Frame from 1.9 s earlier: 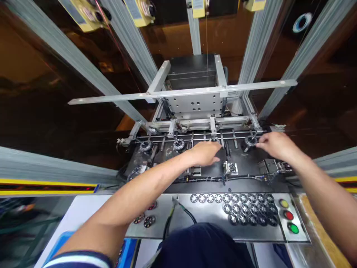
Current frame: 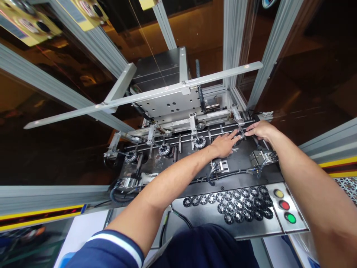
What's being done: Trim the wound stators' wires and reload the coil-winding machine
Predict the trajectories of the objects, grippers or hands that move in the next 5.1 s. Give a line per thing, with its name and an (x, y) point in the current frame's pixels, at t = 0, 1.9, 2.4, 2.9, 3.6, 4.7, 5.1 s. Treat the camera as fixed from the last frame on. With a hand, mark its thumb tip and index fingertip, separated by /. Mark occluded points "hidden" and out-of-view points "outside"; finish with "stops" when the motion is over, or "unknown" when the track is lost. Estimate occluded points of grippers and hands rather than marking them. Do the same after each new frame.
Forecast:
copper-wound stator: (131, 228) (131, 228) (126, 231) outside outside outside outside
left hand: (230, 152)/(241, 137) (131, 234)/(119, 223) (135, 227)/(114, 226) outside outside outside outside

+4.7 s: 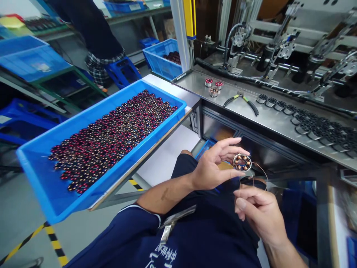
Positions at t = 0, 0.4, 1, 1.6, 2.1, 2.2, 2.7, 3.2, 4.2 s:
copper-wound stator: (242, 163) (246, 176) (243, 169) (244, 169) (247, 178) (246, 178) (244, 174) (247, 178) (251, 176)
left hand: (246, 178)/(241, 139) (249, 195)/(252, 150) (249, 187)/(251, 162) (250, 188)/(253, 163) (253, 190)/(256, 171) (254, 190)/(256, 171) (251, 190)/(254, 168) (253, 189)/(259, 171) (259, 194)/(264, 173)
right hand: (238, 201)/(235, 194) (257, 179)/(257, 194) (244, 181)/(245, 186) (254, 180)/(255, 186) (261, 178)/(255, 181) (260, 182)/(260, 178) (256, 180)/(260, 172) (261, 183)/(261, 188) (260, 191)/(274, 177)

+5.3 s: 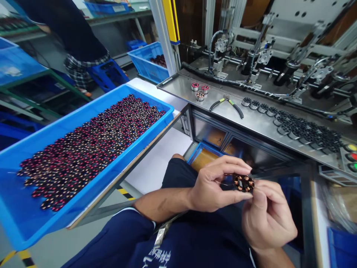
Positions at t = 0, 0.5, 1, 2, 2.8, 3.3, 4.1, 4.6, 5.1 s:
copper-wound stator: (244, 184) (243, 177) (242, 180) (245, 188) (241, 189) (243, 186) (244, 188) (240, 177) (237, 182)
left hand: (254, 203)/(253, 176) (238, 180)/(250, 171) (225, 182)/(224, 178) (244, 207)/(247, 179) (234, 208)/(245, 189) (241, 191)/(246, 177) (228, 181)/(236, 160) (231, 189)/(238, 157) (235, 196)/(240, 163)
right hand: (256, 190)/(254, 191) (255, 182)/(252, 185) (255, 183)/(252, 188) (249, 181)/(244, 192) (253, 188)/(251, 193) (250, 199)/(257, 192) (259, 190)/(258, 192) (265, 186)/(263, 192) (269, 189)/(265, 192)

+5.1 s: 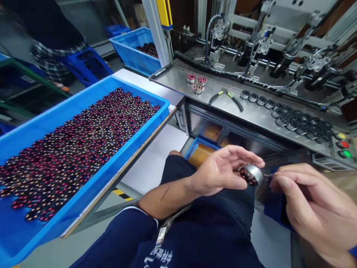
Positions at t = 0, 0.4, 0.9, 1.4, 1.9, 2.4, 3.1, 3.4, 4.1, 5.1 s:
copper-wound stator: (251, 176) (257, 177) (256, 174) (254, 163) (261, 178) (254, 174) (249, 176) (243, 188) (195, 156) (194, 150)
green-and-black wire cutters: (225, 96) (225, 96) (225, 96) (225, 96) (225, 96) (225, 96) (225, 96) (225, 96) (225, 96) (233, 149)
left hand: (251, 190)/(251, 157) (255, 175)/(270, 179) (260, 189)/(259, 167) (253, 179)/(253, 156) (252, 198)/(255, 145) (260, 193)/(261, 163) (248, 188)/(263, 175) (245, 200)/(260, 189) (201, 168)/(202, 149) (198, 153)/(199, 144)
right hand: (278, 181)/(276, 183) (280, 182)/(278, 185) (279, 179)/(276, 184) (254, 177)/(247, 188) (260, 185)/(259, 167) (259, 187)/(265, 179) (284, 189)/(271, 183) (263, 184)/(265, 191) (231, 120)/(233, 114) (231, 161)/(229, 147)

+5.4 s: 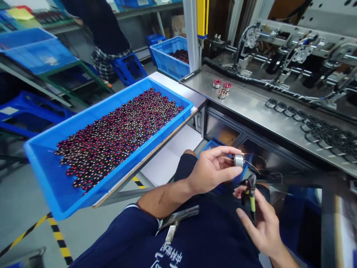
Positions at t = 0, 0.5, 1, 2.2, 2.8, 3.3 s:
copper-wound stator: (238, 160) (240, 164) (240, 167) (247, 178) (247, 175) (246, 175)
green-and-black wire cutters: (251, 196) (249, 193) (251, 194) (254, 193) (261, 194) (262, 209)
left hand: (243, 173)/(241, 154) (248, 177)/(244, 158) (246, 177)/(248, 161) (247, 187)/(255, 176) (250, 193)/(253, 167) (243, 185)/(254, 176)
right hand: (239, 208)/(243, 187) (240, 205)/(244, 183) (245, 206)/(247, 184) (247, 205)/(253, 183) (255, 210)/(259, 185) (264, 241)/(258, 204)

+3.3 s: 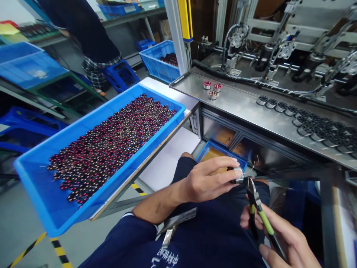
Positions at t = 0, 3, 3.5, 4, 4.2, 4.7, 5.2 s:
copper-wound stator: (237, 176) (143, 182) (122, 156) hidden hidden hidden hidden
green-and-black wire cutters: (256, 208) hidden hidden hidden (234, 95) (235, 97) (236, 89)
copper-wound stator: (213, 95) (213, 95) (213, 95) (213, 95) (213, 95) (212, 95) (202, 97)
left hand: (236, 186)/(243, 176) (148, 195)/(147, 165) (123, 162)/(130, 147) (123, 150)/(128, 141) (139, 119)/(143, 108) (218, 91)/(217, 87) (209, 104)/(199, 81)

